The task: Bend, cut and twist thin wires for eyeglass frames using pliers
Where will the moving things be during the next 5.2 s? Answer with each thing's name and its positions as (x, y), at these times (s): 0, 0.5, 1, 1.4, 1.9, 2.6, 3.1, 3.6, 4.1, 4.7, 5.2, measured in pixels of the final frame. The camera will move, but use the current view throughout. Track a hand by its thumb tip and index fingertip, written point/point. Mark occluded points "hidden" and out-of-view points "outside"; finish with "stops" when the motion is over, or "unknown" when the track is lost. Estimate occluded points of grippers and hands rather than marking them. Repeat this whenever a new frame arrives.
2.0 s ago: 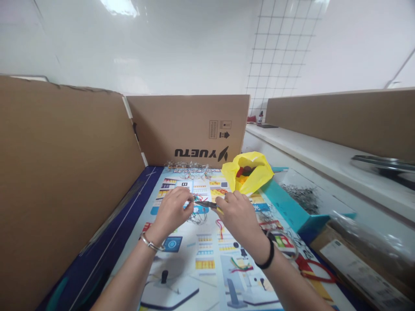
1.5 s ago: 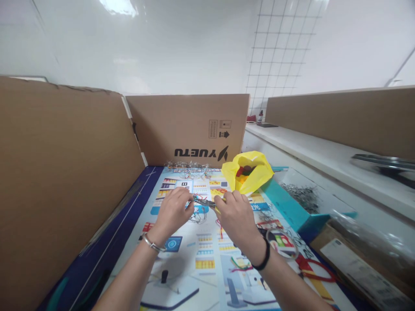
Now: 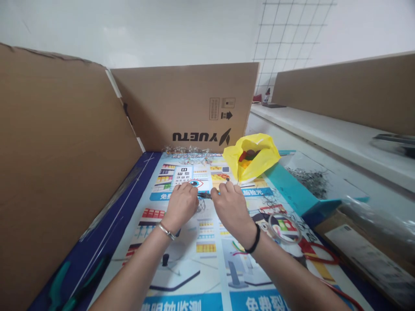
yellow-handled pliers: (208, 196) (209, 197) (210, 198) (212, 200) (212, 201) (223, 196) (222, 199) (221, 201) stops
bent silver wire frame: (200, 203) (203, 203) (203, 205) (204, 205) (203, 207) (188, 198) (193, 205) (197, 203) (201, 195) (195, 192) (194, 193)
left hand: (194, 196)/(196, 197) (198, 199)/(200, 200) (199, 199)/(199, 200) (199, 201)/(200, 202) (199, 202)/(199, 204) (180, 188)/(182, 189) (186, 194)/(183, 194) (190, 195)/(186, 199) (188, 193)/(193, 191) (184, 196)/(185, 187) (183, 194)/(183, 187)
right hand: (217, 196)/(215, 194) (216, 197)/(216, 197) (217, 198)/(218, 198) (218, 197)/(219, 198) (218, 197)/(219, 198) (221, 201)/(225, 194) (203, 211)/(205, 190) (204, 207)/(204, 192) (212, 191)/(211, 185) (204, 186)/(205, 181) (205, 187)/(207, 181)

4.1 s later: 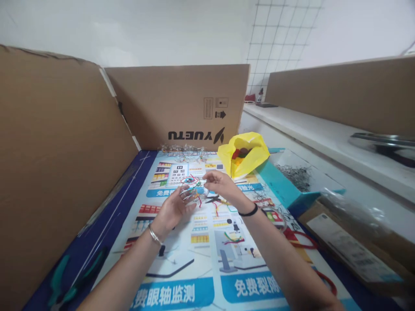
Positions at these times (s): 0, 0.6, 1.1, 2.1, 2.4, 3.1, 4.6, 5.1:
left hand: (183, 188)/(188, 186) (179, 191)/(180, 183) (178, 190)/(178, 183) (178, 191)/(174, 189) (177, 190)/(174, 188) (180, 192)/(178, 188) (183, 193)/(186, 183) (183, 191)/(180, 189)
right hand: (205, 186)/(204, 181) (197, 181)/(198, 177) (198, 183)/(200, 177) (203, 186)/(203, 177) (207, 186)/(205, 178) (209, 185)/(206, 178) (206, 186)/(200, 176) (205, 186)/(203, 177)

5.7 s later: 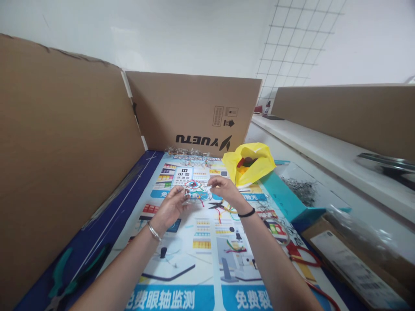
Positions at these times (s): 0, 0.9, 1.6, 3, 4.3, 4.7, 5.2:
bent silver wire frame: (196, 193) (195, 193) (193, 197) (192, 200) (191, 201) stops
left hand: (186, 192)/(183, 191) (188, 197)/(184, 192) (182, 199)/(182, 196) (181, 205)/(178, 200) stops
right hand: (212, 190)/(209, 186) (209, 191)/(210, 189) (205, 195)/(207, 195) (206, 196)/(205, 197) (204, 201)/(202, 200) (204, 207)/(202, 204) (204, 201)/(202, 203)

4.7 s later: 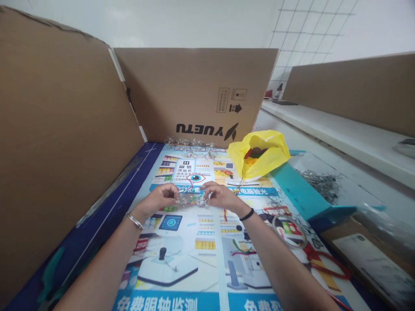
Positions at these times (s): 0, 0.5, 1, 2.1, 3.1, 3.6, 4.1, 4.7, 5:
right hand: (207, 204)/(205, 200) (207, 196)/(205, 199) stops

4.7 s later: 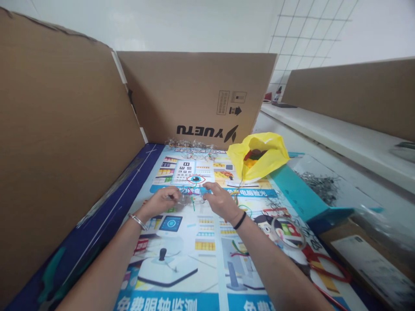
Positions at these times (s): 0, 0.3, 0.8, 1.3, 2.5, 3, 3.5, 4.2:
left hand: (175, 202)/(175, 204) (178, 204)/(178, 202) (194, 205)/(189, 202) (183, 202)/(180, 198) (194, 205)/(190, 201) (179, 202)/(176, 196) (183, 205)/(180, 200) (187, 204)/(184, 200)
right hand: (210, 196)/(204, 199) (210, 197)/(203, 201) (206, 197)/(198, 198) (208, 194)/(204, 195) (211, 192)/(206, 192) (205, 196)/(203, 197) (199, 200)/(196, 199) (204, 195)/(199, 193)

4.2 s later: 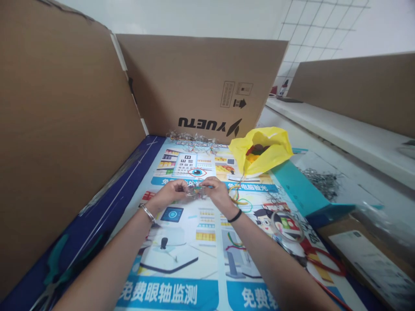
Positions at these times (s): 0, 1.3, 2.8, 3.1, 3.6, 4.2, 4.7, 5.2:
bent silver wire frame: (195, 192) (196, 191) (195, 188) (194, 189) (195, 192) (193, 180) (193, 176) (189, 178)
left hand: (189, 196)/(185, 192) (191, 197)/(186, 193) (186, 194)/(182, 189) (187, 195)/(183, 190) (190, 196)/(185, 191) (182, 180)/(181, 174) (181, 181)/(178, 174) (176, 183)/(176, 175)

